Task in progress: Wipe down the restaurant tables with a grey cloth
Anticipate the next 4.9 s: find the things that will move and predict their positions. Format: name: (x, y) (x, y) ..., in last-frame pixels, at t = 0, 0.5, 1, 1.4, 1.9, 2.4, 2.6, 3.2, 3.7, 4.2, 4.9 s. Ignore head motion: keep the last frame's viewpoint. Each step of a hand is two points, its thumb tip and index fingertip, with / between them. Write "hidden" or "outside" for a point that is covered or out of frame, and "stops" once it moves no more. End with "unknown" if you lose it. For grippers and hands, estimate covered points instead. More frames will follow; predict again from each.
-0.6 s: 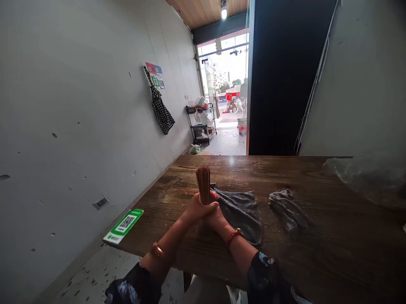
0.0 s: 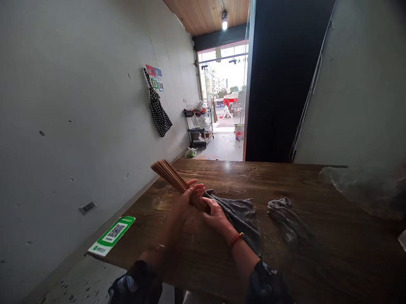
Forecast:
bundle of wooden skewers: (181, 186) (182, 186) (186, 193) (193, 193) (207, 194) (217, 193) (220, 194) (229, 194) (223, 197) (214, 195) (219, 197)
left hand: (197, 186)/(196, 181) (195, 184)/(193, 186) (196, 187)/(200, 194) (186, 183)/(192, 182) (185, 184)/(185, 187) (195, 186)/(197, 189) (197, 187)/(199, 190) (202, 189)/(200, 181) (212, 206)/(216, 201) (206, 203)/(206, 201) (206, 203)/(209, 200)
right hand: (202, 212)/(200, 199) (212, 194)/(215, 189) (207, 196)/(205, 198) (214, 194)/(220, 196) (228, 187)/(229, 190) (236, 185)/(237, 189) (234, 185)/(235, 190) (236, 186)/(237, 190) (226, 187)/(224, 191) (218, 195)/(221, 191) (233, 193)/(233, 194)

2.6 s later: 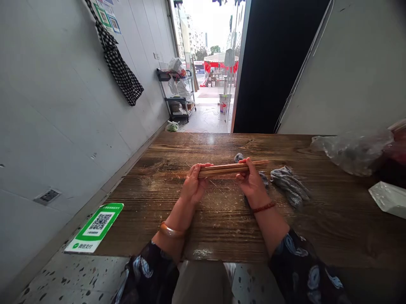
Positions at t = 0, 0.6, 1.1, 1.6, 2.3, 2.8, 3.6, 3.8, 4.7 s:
bundle of wooden skewers: (230, 169) (239, 168) (232, 172) (219, 170) (224, 172) (206, 155) (201, 155) (220, 168) (262, 160)
left hand: (200, 163)/(203, 167) (209, 166)/(204, 157) (218, 183)/(221, 177) (209, 180)/(209, 178) (210, 180)/(211, 176) (206, 171)/(203, 173) (203, 172)/(201, 172) (205, 180)/(207, 178) (197, 170)/(181, 156)
right hand: (246, 158)/(245, 163) (248, 159)/(248, 163) (239, 161)/(234, 165) (227, 170)/(228, 166) (241, 166)/(239, 167) (243, 162)/(243, 164) (246, 164)/(246, 156) (245, 167)/(253, 151) (232, 169)/(233, 170)

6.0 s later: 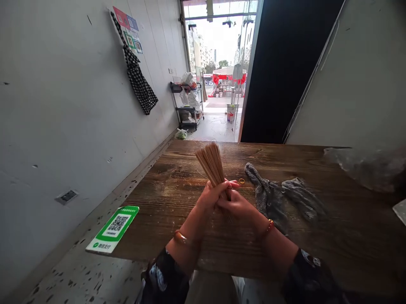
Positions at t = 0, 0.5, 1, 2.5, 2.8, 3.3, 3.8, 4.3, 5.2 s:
bundle of wooden skewers: (217, 176) (198, 183) (200, 183) hidden outside outside outside outside outside
thin rubber band: (241, 181) (240, 187) (242, 187) hidden hidden (206, 289) (187, 303) outside outside
left hand: (229, 183)/(232, 186) (205, 172)/(203, 179) (207, 174)/(204, 179) (218, 227)/(219, 227) (209, 293)/(196, 294) outside outside outside outside
right hand: (214, 200)/(210, 193) (241, 185)/(240, 186) (241, 178)/(241, 178) (219, 228)/(217, 226) (256, 244)/(244, 230) outside/(190, 290) outside outside outside

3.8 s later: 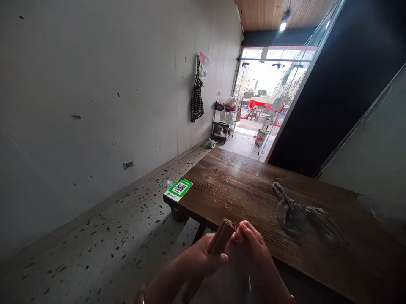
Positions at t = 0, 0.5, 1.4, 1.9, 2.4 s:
bundle of wooden skewers: (211, 256) (224, 247) (214, 264) (216, 257) (204, 250)
thin rubber band: (237, 228) (242, 229) (235, 250) (240, 246) (237, 242)
left hand: (231, 262)/(218, 258) (227, 261)/(224, 253) (224, 244)/(225, 250) (232, 248)/(228, 252) (224, 256)/(219, 250)
right hand: (242, 224)/(241, 235) (261, 224)/(254, 216) (237, 261)/(238, 270) (260, 235)/(254, 247) (252, 233)/(236, 236)

